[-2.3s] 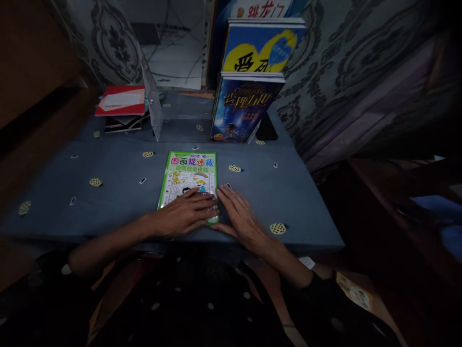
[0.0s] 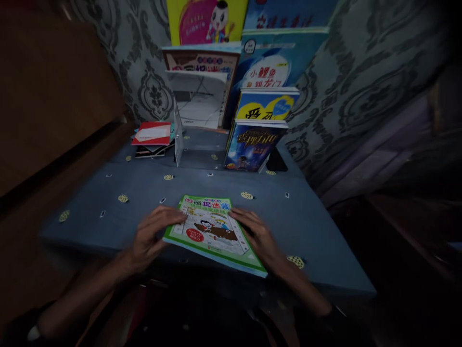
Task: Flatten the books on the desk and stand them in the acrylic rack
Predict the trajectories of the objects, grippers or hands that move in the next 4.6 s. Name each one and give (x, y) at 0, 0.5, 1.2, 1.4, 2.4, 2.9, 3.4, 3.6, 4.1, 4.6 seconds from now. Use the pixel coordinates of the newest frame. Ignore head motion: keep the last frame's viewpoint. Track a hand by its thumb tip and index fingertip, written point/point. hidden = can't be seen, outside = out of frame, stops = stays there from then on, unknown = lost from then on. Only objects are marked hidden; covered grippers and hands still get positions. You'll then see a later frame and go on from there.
green children's picture book: (212, 229) (210, 183) (207, 207) (206, 205) (204, 201) stops
left hand: (176, 237)/(188, 216) (188, 192)/(185, 180) (188, 200)/(187, 192) (189, 192)/(190, 187) (198, 184)/(204, 176) (210, 186)/(219, 177) (215, 185)/(225, 177) (218, 186)/(227, 178) stops
right hand: (238, 226)/(226, 214) (235, 197)/(238, 209) (225, 207)/(234, 217) (225, 206)/(231, 214) (215, 189)/(215, 182) (217, 190)/(215, 181) (221, 189)/(219, 184) stops

